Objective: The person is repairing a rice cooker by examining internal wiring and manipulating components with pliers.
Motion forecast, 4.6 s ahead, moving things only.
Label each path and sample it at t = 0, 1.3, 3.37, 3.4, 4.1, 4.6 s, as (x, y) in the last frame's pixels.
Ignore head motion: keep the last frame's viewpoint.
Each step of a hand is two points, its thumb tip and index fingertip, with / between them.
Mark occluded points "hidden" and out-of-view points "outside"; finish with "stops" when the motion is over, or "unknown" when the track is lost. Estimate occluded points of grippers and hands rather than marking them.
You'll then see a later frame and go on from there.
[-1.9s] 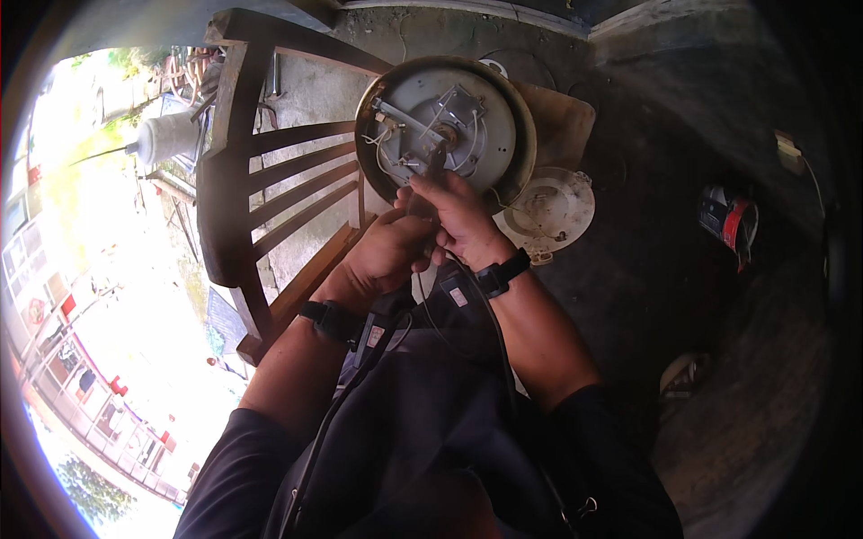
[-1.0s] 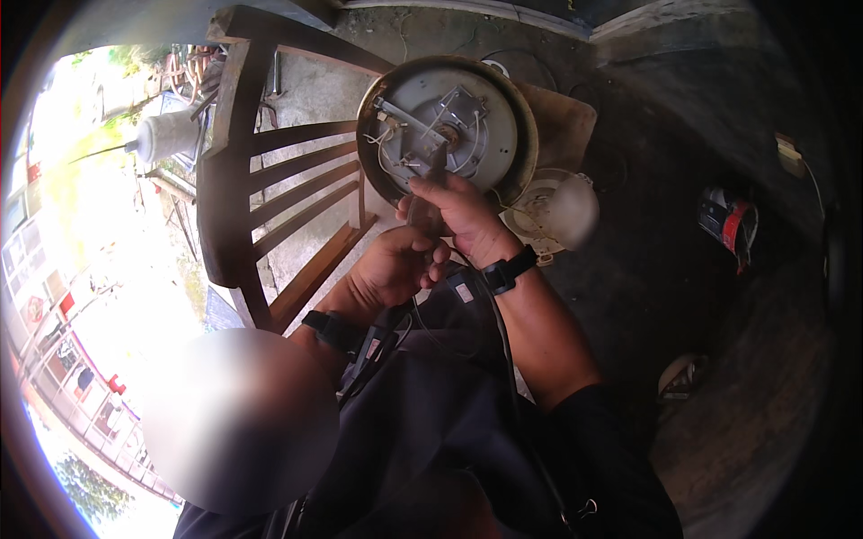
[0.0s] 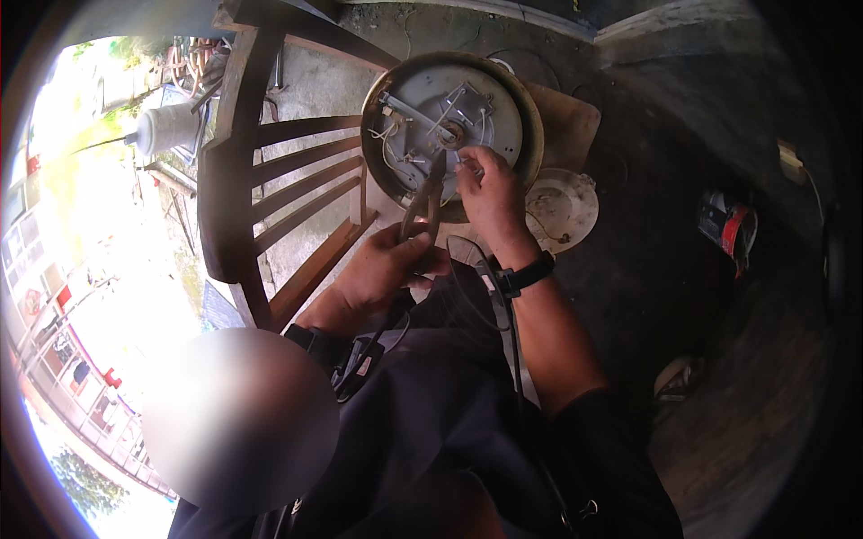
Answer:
metal pliers: (426, 202) (404, 237) stops
left hand: (422, 230)/(433, 231) (402, 273)/(416, 267) stops
right hand: (459, 165)/(463, 158) (473, 133)/(478, 132) (475, 132)/(472, 143) (475, 132)/(472, 143) (472, 132)/(470, 138) (466, 139)/(471, 144)

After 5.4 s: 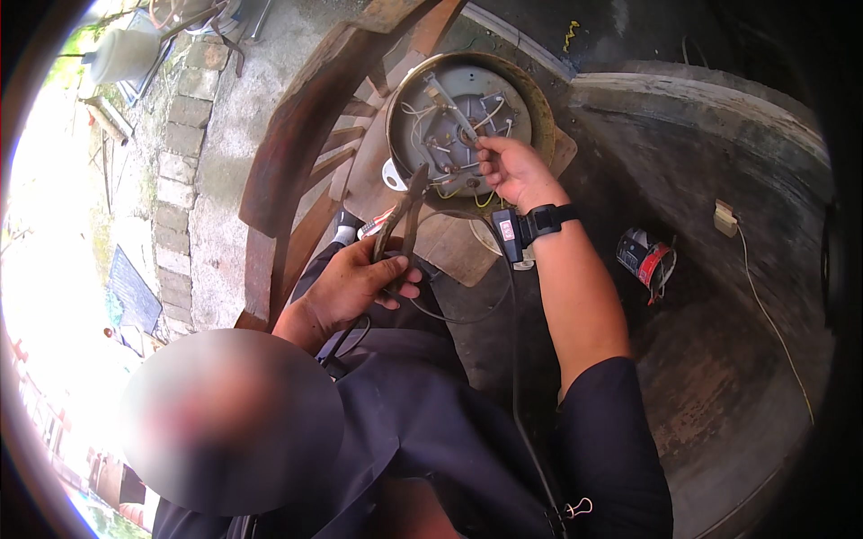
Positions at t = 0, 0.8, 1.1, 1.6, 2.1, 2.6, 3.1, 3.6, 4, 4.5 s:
metal pliers: (406, 216) (405, 216) (405, 215) (403, 214) (404, 215) (408, 211) (421, 201) (414, 205) (401, 209) (395, 216)
left hand: (404, 258)/(409, 250) (403, 258)/(407, 252) (404, 257)/(408, 250) (401, 259)/(407, 250) (402, 262)/(407, 253) (408, 254)/(408, 248) (414, 253)/(415, 237) (413, 256)/(413, 238) (398, 257)/(400, 242) (383, 263)/(388, 243)
right hand: (481, 139)/(476, 146) (487, 137)/(480, 147) (486, 135)/(480, 145) (483, 136)/(479, 143) (478, 148)/(485, 146) (475, 153)/(478, 139) (478, 145)/(481, 133) (480, 143)/(477, 137) (540, 148)/(564, 134) (536, 164)/(531, 154)

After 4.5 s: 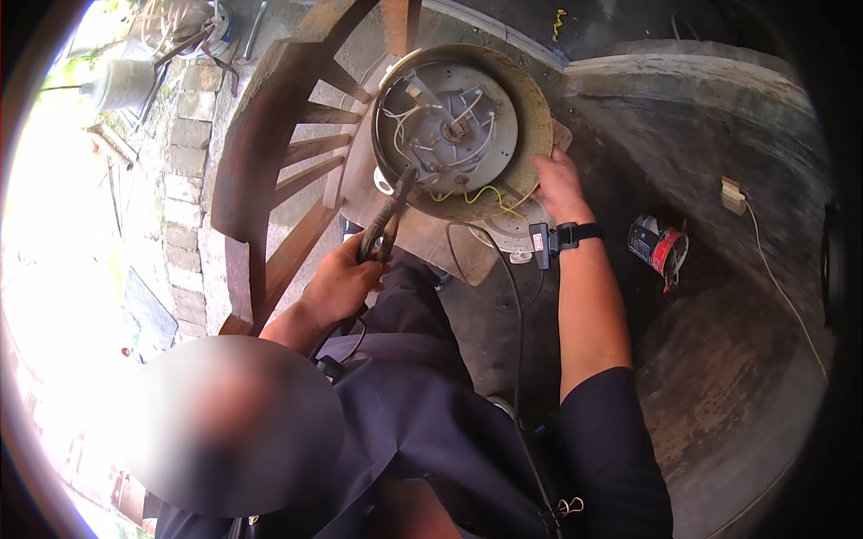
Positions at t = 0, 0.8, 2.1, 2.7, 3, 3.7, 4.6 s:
metal pliers: (388, 218) (375, 241) (430, 164) (442, 177) (404, 193) (364, 177) (371, 186)
opened rice cooker: (461, 132) (494, 125) (462, 137) (486, 130) (492, 131) (481, 126) (475, 126)
left hand: (379, 266)/(384, 246) (354, 308)/(366, 267) (441, 184)/(438, 151) (430, 206)/(436, 172) (400, 217)/(395, 174) (376, 233)/(364, 201) (368, 243)/(364, 210)
right hand: (531, 156)/(525, 147) (561, 183)/(558, 168) (528, 196)/(524, 176) (529, 202)/(529, 184) (532, 200)/(532, 186) (523, 192)/(521, 180) (502, 186)/(504, 186)

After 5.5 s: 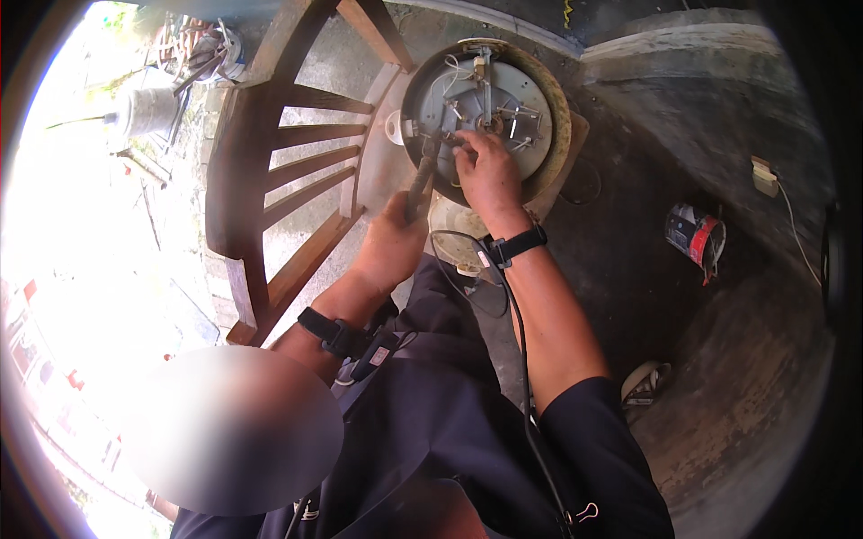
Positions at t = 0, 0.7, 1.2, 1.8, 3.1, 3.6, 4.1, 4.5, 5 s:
left hand: (418, 222)/(416, 207) (432, 202)/(428, 198) (437, 213)/(442, 204) (432, 199)/(438, 204) (413, 202)/(404, 202) (421, 215)/(424, 203) (419, 219)/(418, 212) (416, 213)/(414, 206) (420, 206)/(414, 200)
right hand: (460, 151)/(461, 136) (459, 145)/(459, 140) (451, 148)/(451, 134) (442, 143)/(442, 137) (443, 131)/(444, 125) (440, 121)/(440, 126) (443, 132)/(444, 134) (440, 147)/(444, 144) (439, 148)/(441, 144)

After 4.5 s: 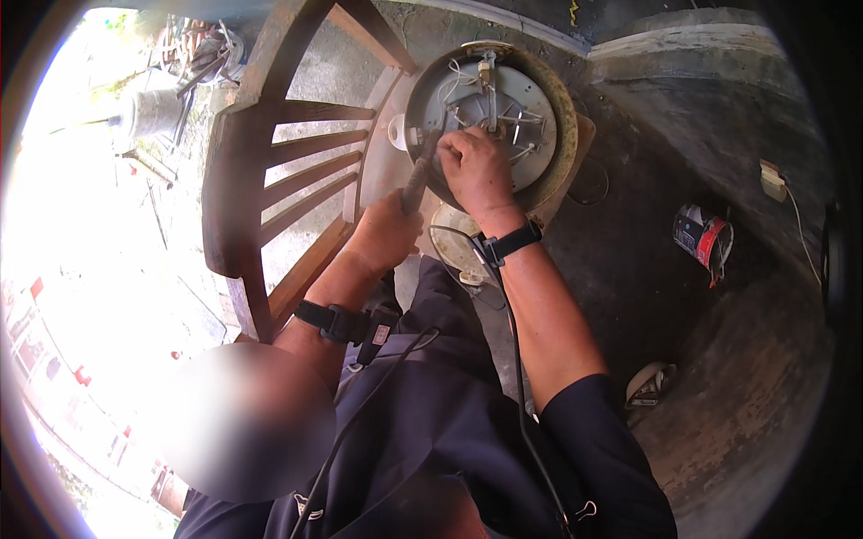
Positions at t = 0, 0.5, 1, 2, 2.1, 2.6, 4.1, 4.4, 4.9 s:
metal pliers: (418, 182) (418, 176) (421, 180) (422, 188) (420, 188) (417, 189) (433, 178) (432, 179) (408, 216)
left hand: (418, 219)/(416, 212) (421, 211)/(415, 206) (430, 210)/(430, 207) (425, 232)/(423, 222) (421, 229)/(417, 219) (421, 223)/(419, 216) (451, 225)/(449, 207) (445, 223)/(441, 211) (403, 260)/(401, 241)
right hand: (442, 152)/(445, 148) (440, 152)/(442, 149) (445, 152)/(448, 148) (450, 146)/(452, 145) (450, 146)/(452, 144) (445, 147)/(449, 144) (462, 144)/(460, 141) (462, 143)/(460, 141) (457, 165)/(466, 141)

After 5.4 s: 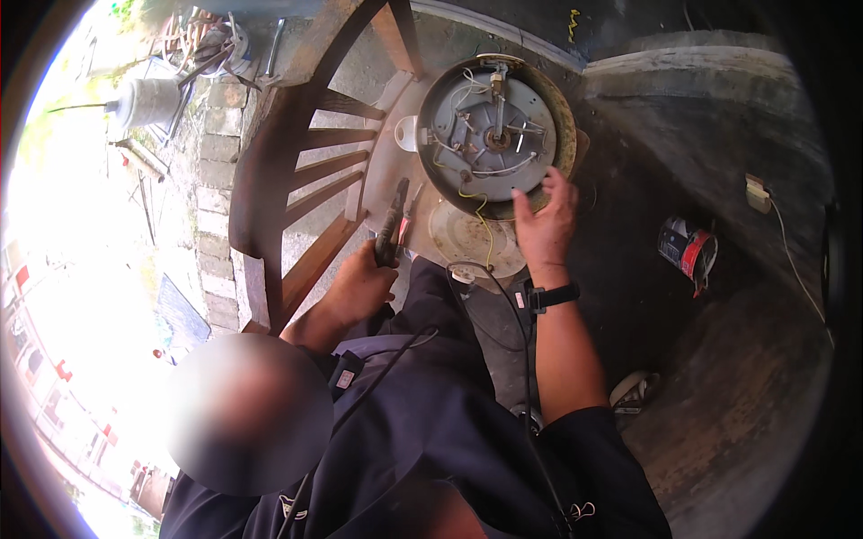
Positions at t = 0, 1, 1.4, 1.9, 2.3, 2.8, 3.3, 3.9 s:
metal pliers: (392, 224) (381, 229) (388, 230) (380, 228) (381, 226) (395, 222) (440, 232) (451, 214)
left hand: (395, 273)/(390, 257) (384, 274)/(384, 261) (390, 277)/(390, 261) (389, 278)/(387, 256) (388, 277)/(388, 253) (399, 270)/(399, 255) (431, 283)/(435, 269) (446, 257)/(449, 242)
right hand: (513, 200)/(549, 167) (558, 221)/(558, 203) (558, 218)/(557, 200) (544, 203)/(545, 184) (527, 196)/(528, 192) (479, 188)/(491, 170) (470, 199)/(470, 200) (473, 201)/(471, 203)

